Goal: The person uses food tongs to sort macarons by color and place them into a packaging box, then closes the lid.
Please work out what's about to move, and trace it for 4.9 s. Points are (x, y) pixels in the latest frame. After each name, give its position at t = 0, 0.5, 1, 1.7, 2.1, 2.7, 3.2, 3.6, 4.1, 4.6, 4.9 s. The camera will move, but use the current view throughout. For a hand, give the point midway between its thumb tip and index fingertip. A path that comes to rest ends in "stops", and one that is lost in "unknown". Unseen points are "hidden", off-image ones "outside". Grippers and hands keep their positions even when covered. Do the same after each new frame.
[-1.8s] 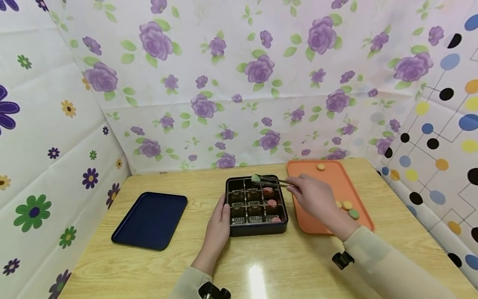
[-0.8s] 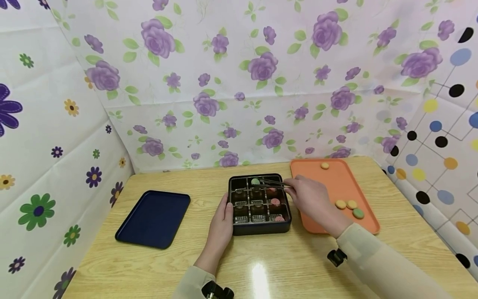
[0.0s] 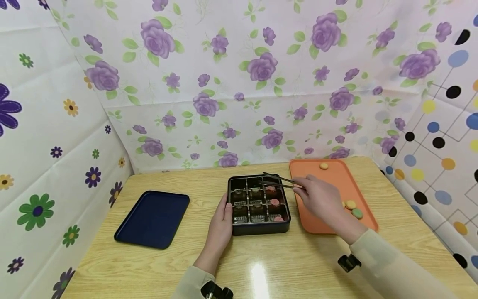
metal food tongs: (284, 182) (303, 183) (320, 183) (337, 189) (348, 195) (352, 206) (354, 212) stops
right hand: (289, 185) (305, 186) (325, 188) (342, 194) (352, 199) (356, 209) (359, 214) stops

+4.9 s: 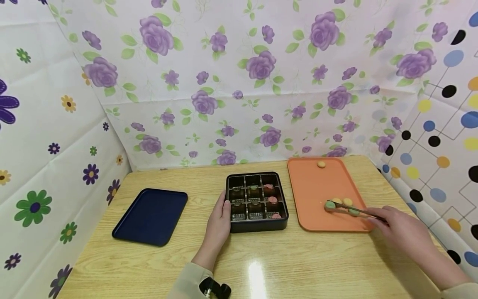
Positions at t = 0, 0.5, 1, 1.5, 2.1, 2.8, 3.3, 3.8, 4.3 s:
metal food tongs: (354, 211) (345, 205) (329, 199) (311, 196) (290, 194) (276, 194) (274, 195) (275, 191) (288, 190)
green macaron: (330, 205) (321, 199) (305, 193) (288, 191) (268, 191) (255, 191) (253, 193) (255, 200) (255, 200)
right hand: (359, 214) (349, 208) (333, 202) (316, 199) (296, 196) (283, 194) (280, 195) (281, 193) (294, 193)

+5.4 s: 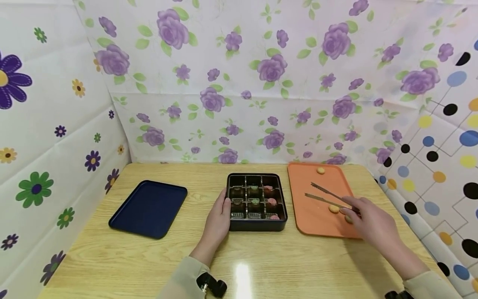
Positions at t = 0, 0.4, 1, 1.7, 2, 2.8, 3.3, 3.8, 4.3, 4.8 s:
metal food tongs: (331, 198) (342, 199) (354, 207) (366, 214) (368, 217) (372, 224) stops
right hand: (335, 204) (345, 204) (358, 211) (370, 218) (373, 220) (377, 227) (382, 230) stops

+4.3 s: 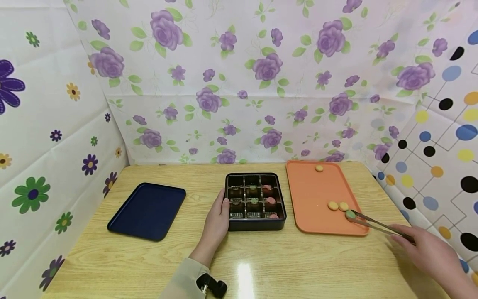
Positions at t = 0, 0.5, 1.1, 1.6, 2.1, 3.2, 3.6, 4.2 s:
metal food tongs: (376, 224) (373, 223) (371, 222) (370, 221) (366, 219) (357, 213) (341, 205) (314, 199)
green macaron: (350, 215) (346, 211) (345, 210) (343, 210) (340, 210) (332, 203) (316, 196) (291, 193)
right hand: (383, 228) (382, 227) (377, 226) (376, 225) (372, 225) (366, 217) (349, 210) (323, 203)

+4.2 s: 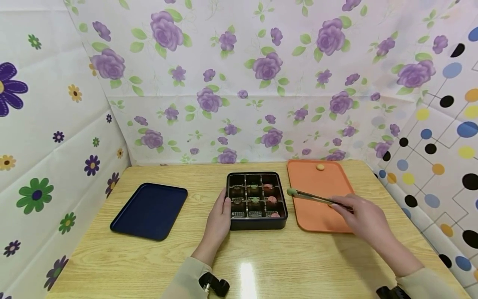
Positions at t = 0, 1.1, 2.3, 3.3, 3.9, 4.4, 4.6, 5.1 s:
metal food tongs: (315, 198) (278, 209) (280, 206) (310, 197) (331, 199) (344, 203) (348, 204) (351, 208)
green macaron: (292, 192) (255, 206) (254, 214) stops
right hand: (324, 202) (288, 209) (290, 207) (318, 202) (334, 206) (348, 209) (353, 210) (356, 213)

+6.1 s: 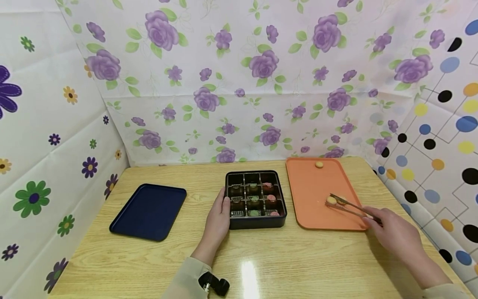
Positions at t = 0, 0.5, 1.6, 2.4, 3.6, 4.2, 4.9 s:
metal food tongs: (352, 207) (353, 209) (350, 210) (335, 200) (287, 195) (263, 204) (257, 207)
yellow macaron: (332, 200) (331, 203) (329, 203) (313, 192) (265, 191) (242, 204) (238, 206)
right hand: (356, 213) (357, 215) (355, 215) (339, 204) (293, 197) (272, 204) (267, 204)

